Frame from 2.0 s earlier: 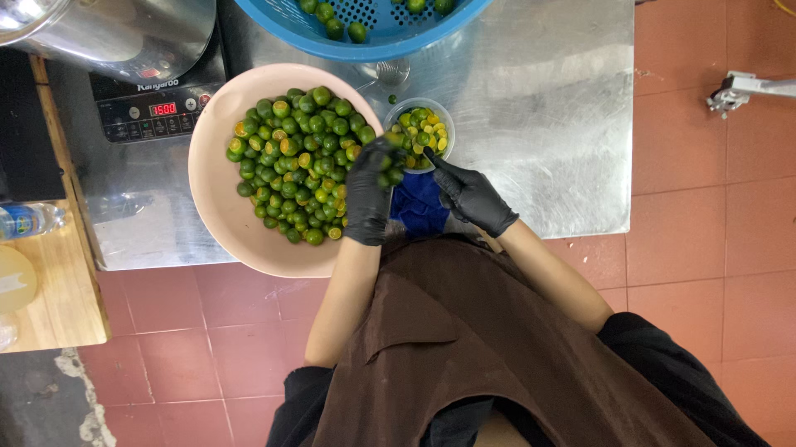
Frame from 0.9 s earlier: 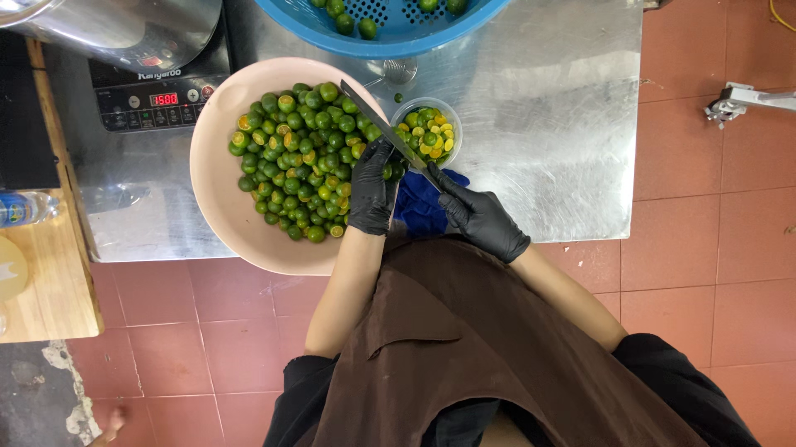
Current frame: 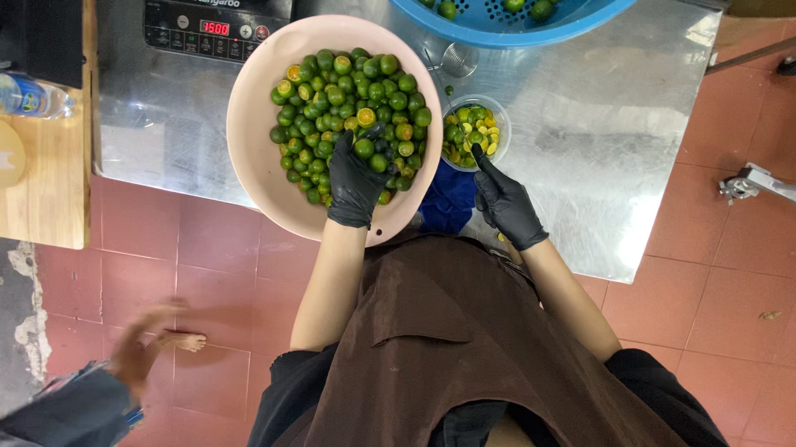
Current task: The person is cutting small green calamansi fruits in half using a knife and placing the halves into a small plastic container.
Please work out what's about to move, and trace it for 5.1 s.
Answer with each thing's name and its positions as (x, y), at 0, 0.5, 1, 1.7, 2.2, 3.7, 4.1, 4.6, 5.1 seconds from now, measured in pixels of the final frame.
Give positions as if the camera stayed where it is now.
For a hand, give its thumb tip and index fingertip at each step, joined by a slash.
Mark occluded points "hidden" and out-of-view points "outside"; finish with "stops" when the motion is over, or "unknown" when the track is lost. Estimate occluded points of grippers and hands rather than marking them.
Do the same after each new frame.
kitchen knife: (474, 149) (434, 146) (447, 162) (427, 149) (436, 153) (424, 124) (435, 153) (440, 145) (426, 147)
handful of green calamansi: (372, 151) (411, 143) (413, 147) (411, 140) (420, 150) hidden hidden hidden hidden
handful of green calamansi: hidden hidden hidden hidden hidden hidden (390, 59) (403, 118) (401, 134)
left hand: (357, 139)/(371, 126) (413, 135)/(416, 121) (428, 144)/(426, 141) (413, 139)/(416, 118) (421, 155)/(420, 146) (436, 42)/(422, 41) (373, 41)/(402, 35) (394, 115)/(402, 105) (409, 133)/(408, 121)
right hand: (476, 177)/(475, 150) (457, 202)/(455, 171) (459, 203)/(458, 172) (449, 201)/(448, 171) (446, 184)/(442, 158) (429, 170)/(439, 143) (440, 183)/(441, 156) (451, 186)/(449, 164) (444, 197)/(449, 169)

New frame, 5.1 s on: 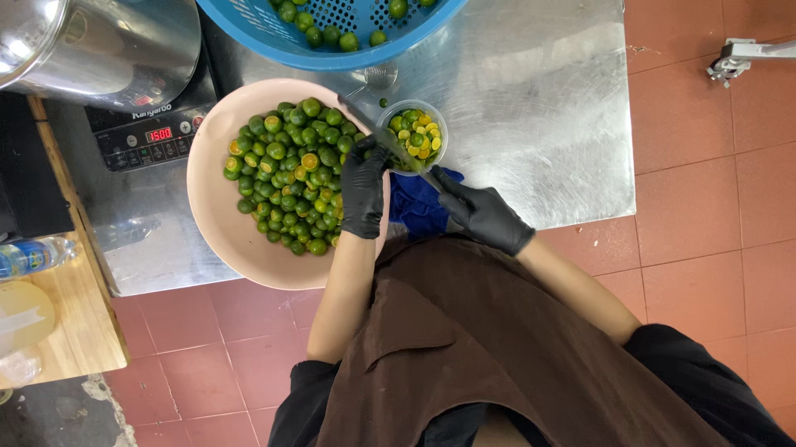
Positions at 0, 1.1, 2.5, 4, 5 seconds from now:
kitchen knife: (404, 158) (393, 149) (410, 141) (403, 150) (406, 153)
left hand: (385, 150)/(379, 138) (378, 146)/(377, 139) (398, 64)/(371, 75) (376, 134)/(375, 127) (367, 141)/(374, 131)
right hand: (439, 198)/(435, 168) (429, 191)/(420, 160) (433, 172)/(427, 148) (433, 193)/(422, 158) (439, 194)/(429, 161)

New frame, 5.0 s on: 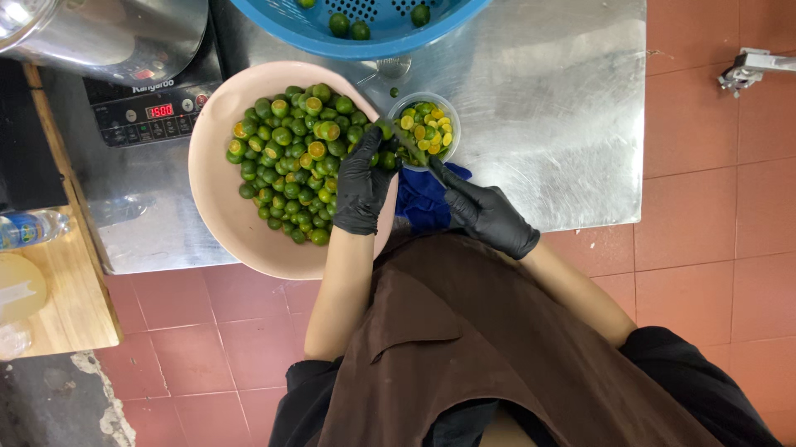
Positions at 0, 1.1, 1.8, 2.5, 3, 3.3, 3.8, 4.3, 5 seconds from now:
kitchen knife: (417, 151) (428, 156) (405, 152) (429, 156) (404, 145) (406, 147) (435, 140) (420, 150) (427, 142)
handful of green calamansi: (386, 149) (371, 152) (376, 145) (371, 159) (384, 141) (378, 142) hidden hidden hidden
left hand: (375, 135)/(383, 125) (345, 141)/(371, 136) (379, 136)/(375, 116) (357, 162)/(369, 145) (378, 140)/(381, 126) (389, 141)/(383, 131) (351, 126)/(305, 93) (468, 16)/(455, 2) outside
right hand: (449, 196)/(439, 161) (448, 185)/(438, 169) (442, 204)/(433, 166) (441, 183)/(431, 159) (438, 194)/(428, 157) (443, 195)/(433, 161) (447, 173)/(442, 141) (449, 184)/(441, 151) (446, 178)/(438, 149)

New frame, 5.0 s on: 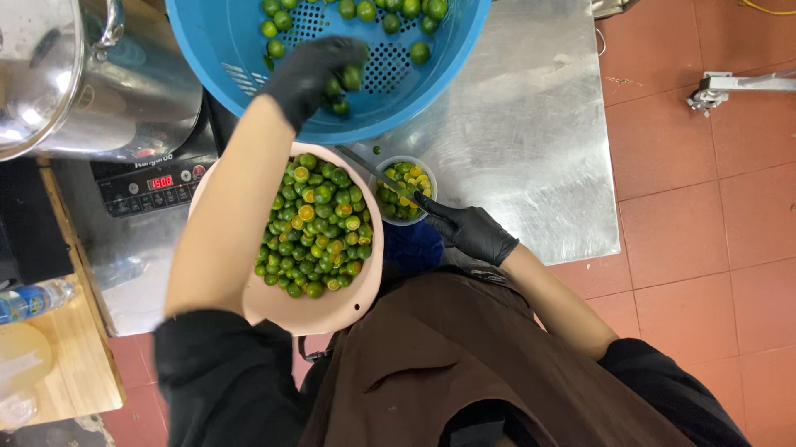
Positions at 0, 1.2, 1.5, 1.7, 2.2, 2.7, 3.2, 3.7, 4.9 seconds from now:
kitchen knife: (405, 194) (391, 203) (392, 208) (402, 206) (414, 209) (416, 207) (384, 211) (406, 205) (392, 211)
handful of green calamansi: (342, 84) (373, 210) (372, 205) (384, 213) (356, 216) (359, 208) (366, 209) (372, 211) (363, 202)
left hand: (352, 68)/(355, 68) (365, 193)/(371, 185) (371, 192)/(369, 182) (385, 203)/(382, 197) (346, 207)/(354, 195) (348, 200)/(357, 191) (360, 196)/(361, 185) (377, 204)/(376, 194) (368, 197)/(365, 190)
right hand: (426, 225)/(416, 198) (429, 242)/(419, 213) (431, 248)/(419, 218) (425, 238)/(414, 212) (441, 249)/(421, 214) (448, 270)/(424, 214) (419, 254)/(413, 218) (424, 234)/(415, 206) (431, 252)/(422, 221)

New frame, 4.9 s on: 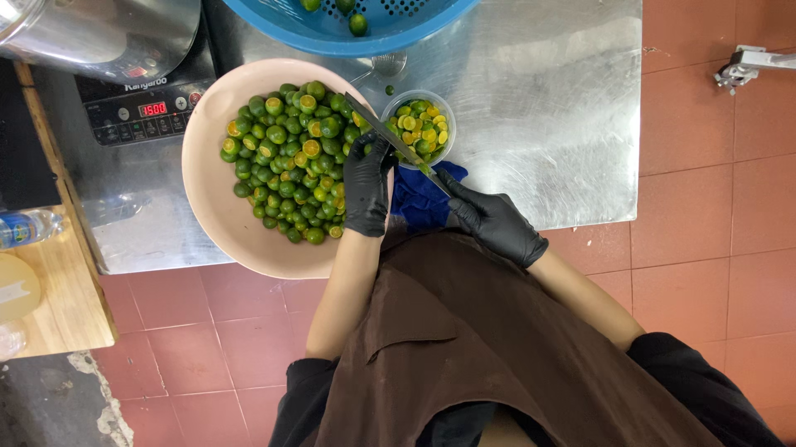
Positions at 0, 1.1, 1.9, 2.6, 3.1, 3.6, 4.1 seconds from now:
kitchen knife: (410, 155) (400, 158) (418, 148) (418, 138) (433, 138) (441, 148) (413, 147)
handful of green calamansi: hidden hidden hidden hidden outside (358, 124) (374, 138)
left hand: (384, 142)/(380, 135) (376, 144)/(371, 133) (326, 52)/(303, 15) (335, 37)/(322, 31) (397, 21)/(398, 12) (362, 136)/(362, 107) (383, 140)/(382, 125)
right hand: (449, 203)/(441, 170) (440, 203)/(432, 169) (445, 182)/(445, 142) (452, 180)/(448, 144) (453, 179)/(449, 146) (459, 181)/(449, 153) (450, 194)/(439, 165)

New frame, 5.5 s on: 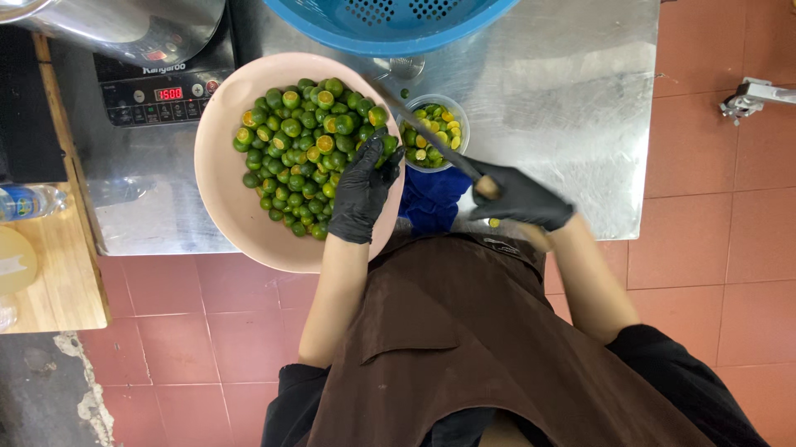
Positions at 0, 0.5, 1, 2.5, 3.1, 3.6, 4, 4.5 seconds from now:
kitchen knife: (442, 148) (407, 146) (438, 154) (412, 147) (426, 148) (425, 147) (429, 134) (453, 142)
handful of green calamansi: (383, 139) (383, 150) (371, 159) hidden hidden hidden hidden hidden
handful of green calamansi: hidden hidden hidden hidden hidden outside outside (383, 25)
left hand: (376, 148)/(383, 138) (391, 140)/(390, 130) (356, 153)/(368, 138) outside outside outside outside (385, 37)/outside
right hand: (470, 222)/(451, 167) (440, 199)/(438, 162) (448, 179)/(438, 161) (443, 187)/(438, 153) (448, 181)/(443, 149) (446, 181)/(444, 147) (454, 178)/(449, 146) (469, 177)/(463, 150)

